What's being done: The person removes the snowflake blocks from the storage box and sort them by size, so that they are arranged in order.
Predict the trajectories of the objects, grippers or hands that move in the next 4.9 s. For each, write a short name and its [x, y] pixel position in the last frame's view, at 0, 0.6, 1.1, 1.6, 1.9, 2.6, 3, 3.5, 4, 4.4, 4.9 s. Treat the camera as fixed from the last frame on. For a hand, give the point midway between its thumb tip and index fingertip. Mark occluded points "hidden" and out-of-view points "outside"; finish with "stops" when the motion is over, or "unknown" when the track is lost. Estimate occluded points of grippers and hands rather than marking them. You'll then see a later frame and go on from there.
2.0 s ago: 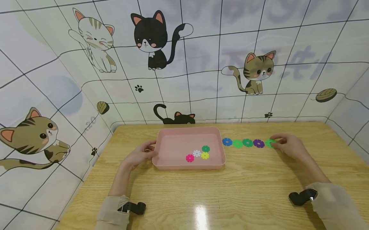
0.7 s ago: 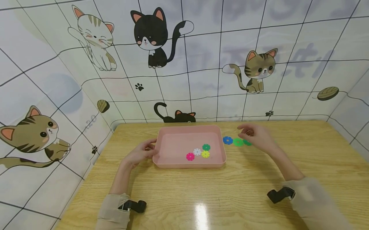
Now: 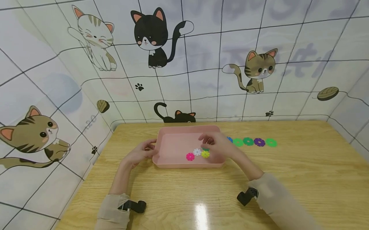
pink snowflake block: [190, 157] [190, 156] [191, 156] [193, 151] [199, 146] [231, 137] [257, 136] [278, 139] [282, 143] stops
right hand: [203, 144] [188, 158] [191, 158] [194, 150] [200, 146] [234, 135] [259, 134] [282, 138] [287, 140] [286, 142] [282, 137]

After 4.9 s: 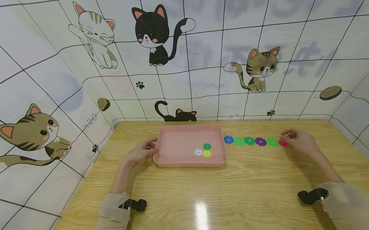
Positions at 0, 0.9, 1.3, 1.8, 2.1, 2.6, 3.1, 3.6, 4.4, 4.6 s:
white snowflake block: [198, 153] [198, 153] [198, 153] [198, 153] [198, 152] [198, 152] [206, 142] [231, 135] [277, 136] [287, 138]
right hand: [284, 136] [244, 132] [222, 135] [202, 146] [199, 150] [201, 151] [209, 141] [235, 134] [281, 135] [291, 137]

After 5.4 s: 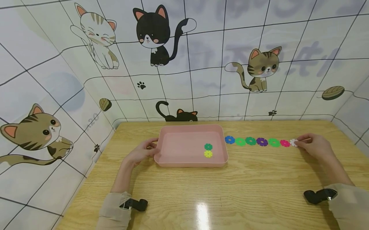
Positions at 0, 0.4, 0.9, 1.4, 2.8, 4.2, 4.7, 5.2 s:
yellow snowflake block: [208, 154] [208, 154] [208, 154] [208, 154] [204, 155] [237, 135] [270, 134] [296, 137]
right hand: [301, 141] [302, 139] [284, 134] [248, 134] [204, 157] [240, 134] [274, 133] [300, 136]

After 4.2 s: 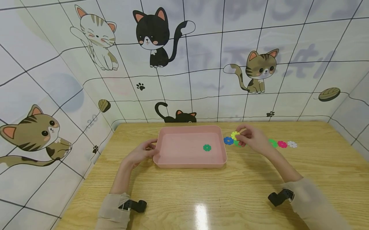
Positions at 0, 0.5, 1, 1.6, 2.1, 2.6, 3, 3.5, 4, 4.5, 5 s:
yellow snowflake block: [235, 135] [268, 135] [294, 138] [302, 144] stops
right hand: [238, 135] [272, 134] [298, 136] [308, 142] [306, 143] [304, 139] [279, 133] [244, 133] [214, 140] [205, 146] [205, 151]

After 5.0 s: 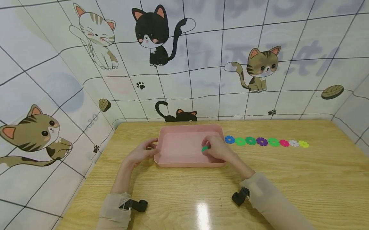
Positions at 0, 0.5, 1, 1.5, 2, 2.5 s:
dark green snowflake block: [205, 149] [207, 145] [230, 135] [264, 133] [298, 135] [313, 141]
right hand: [205, 150] [208, 145] [231, 135] [267, 132] [301, 134] [317, 139]

